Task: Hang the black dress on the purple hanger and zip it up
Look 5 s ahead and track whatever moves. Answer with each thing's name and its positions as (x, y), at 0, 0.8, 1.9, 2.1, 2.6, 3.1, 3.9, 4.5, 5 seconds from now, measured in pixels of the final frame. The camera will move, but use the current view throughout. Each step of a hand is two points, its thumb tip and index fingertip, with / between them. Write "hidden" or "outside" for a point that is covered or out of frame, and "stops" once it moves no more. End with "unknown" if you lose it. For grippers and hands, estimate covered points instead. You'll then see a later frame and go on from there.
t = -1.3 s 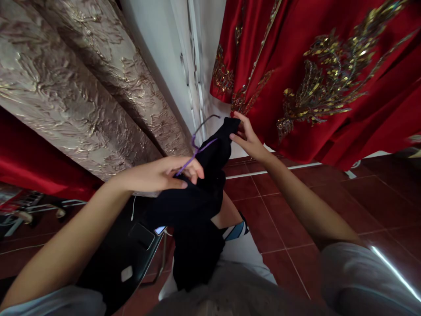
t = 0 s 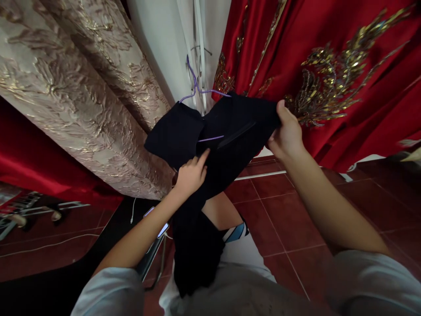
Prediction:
black dress: (210, 167) (202, 160) (197, 160) (198, 158) (202, 170) (191, 173) (185, 195) (190, 178) (190, 177)
left hand: (203, 165)/(207, 152) (208, 184)/(208, 178) (208, 179)/(208, 182) (215, 172)/(214, 176) (205, 118)/(206, 120) unknown
right hand: (280, 99)/(272, 116) (213, 180)/(215, 174) (207, 170)/(209, 180) (208, 104)/(208, 124) (207, 108)/(209, 124) (193, 149)/(200, 156) (184, 159)/(190, 159) (211, 114)/(205, 111) (223, 127)/(236, 137)

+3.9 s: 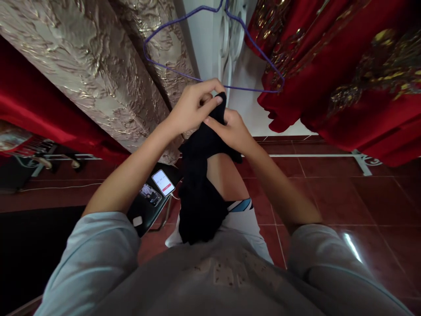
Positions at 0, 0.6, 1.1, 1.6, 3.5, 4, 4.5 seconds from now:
black dress: (196, 162) (202, 146) (202, 145) (203, 148) (228, 122) (187, 173) (211, 123)
purple hanger: (220, 18) (220, 18) (220, 18) (242, 16) (174, 28) (200, 81) (259, 6)
left hand: (218, 99)/(210, 99) (186, 122)/(178, 120) (171, 104)/(162, 105) (197, 66)/(195, 48) (181, 51)/(176, 47) (247, 74)/(252, 62) (191, 166)/(193, 154)
right hand: (201, 119)/(207, 121) (245, 56)/(238, 50) (255, 82)/(270, 99) (259, 103)/(255, 95) outside/(262, 56) (239, 112)/(245, 68) (298, 63)/outside

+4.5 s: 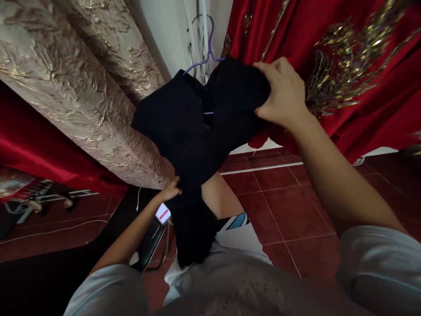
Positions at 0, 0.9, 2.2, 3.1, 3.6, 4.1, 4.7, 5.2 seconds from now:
black dress: (197, 149) (217, 171) (219, 159) (222, 160) (212, 164) (216, 164) (220, 164) (219, 169)
left hand: (185, 188)/(187, 177) (219, 242)/(215, 233) (214, 181)/(218, 186) (215, 180)/(216, 186) (214, 180)/(214, 186) (214, 178)/(213, 184) (218, 176)/(217, 179) (213, 114)/(214, 117)
right hand: (248, 105)/(254, 66) (217, 154)/(217, 151) (218, 178)/(219, 177) (218, 176)/(216, 176) (219, 145)/(217, 147) (213, 108)/(211, 116) (218, 97)/(216, 106) (216, 102)/(214, 110)

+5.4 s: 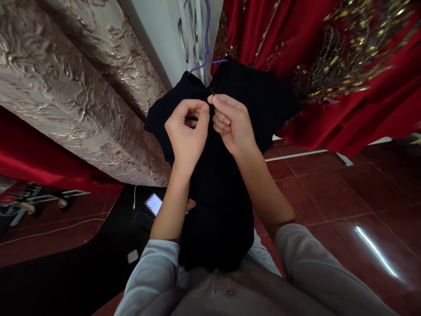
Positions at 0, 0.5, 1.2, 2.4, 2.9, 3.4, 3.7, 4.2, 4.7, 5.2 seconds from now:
black dress: (217, 167) (216, 168) (217, 167) (216, 168) (217, 168) (211, 171) (223, 163) (214, 153) (211, 184) (208, 211)
left hand: (209, 103)/(208, 110) (210, 105)/(208, 113) (209, 108)/(204, 119) (213, 113)/(205, 124) (221, 104)/(214, 104) (137, 109)/(147, 113) (184, 132)/(185, 141) (172, 103)/(161, 100) (189, 135)/(189, 136) (214, 146)/(214, 150)
right hand: (211, 92)/(209, 102) (209, 97)/(209, 106) (209, 99)/(210, 108) (211, 103)/(209, 113) (219, 105)/(220, 112) (207, 141)/(211, 146) (229, 148)/(231, 154) (211, 171)/(213, 176) (221, 163)/(222, 168) (201, 164)/(202, 153)

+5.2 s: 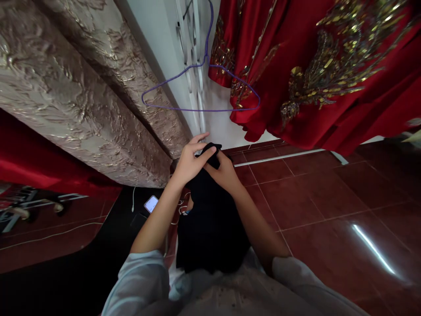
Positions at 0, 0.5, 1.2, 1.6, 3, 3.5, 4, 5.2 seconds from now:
black dress: (209, 211) (212, 198) (210, 189) (212, 181) (216, 167) (224, 159) (220, 149) (211, 208)
purple hanger: (205, 70) (205, 70) (205, 70) (205, 70) (205, 70) (216, 47) outside (184, 133)
left hand: (215, 146)/(215, 150) (191, 171)/(187, 164) (171, 149)/(163, 154) (166, 101)/(168, 87) (165, 86)/(157, 94) (189, 89)/(185, 67) (176, 102)/(161, 67) (199, 142)/(180, 118)
right hand: (201, 163)/(203, 153) (222, 141)/(232, 132) (218, 110)/(227, 119) (224, 126)/(224, 129) unknown

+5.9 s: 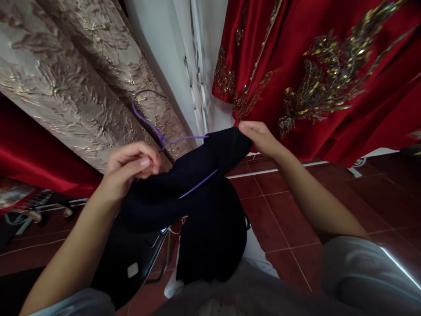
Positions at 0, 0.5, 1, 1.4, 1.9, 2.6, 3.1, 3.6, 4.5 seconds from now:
black dress: (204, 197) (206, 174) (211, 171) (212, 177) (211, 179) (207, 175) (207, 178) (206, 168) (202, 165)
purple hanger: (164, 146) (182, 78) (182, 74) (195, 86) (193, 89) stops
left hand: (155, 162)/(160, 166) (164, 140)/(169, 127) (144, 116)/(146, 116) (170, 115)/(158, 112) (150, 90)/(150, 106) (156, 81)/(153, 86) (173, 108)/(170, 100) (204, 177)/(203, 167) (221, 171)/(221, 175)
right hand: (238, 125)/(238, 136) (263, 62)/(267, 92) unknown

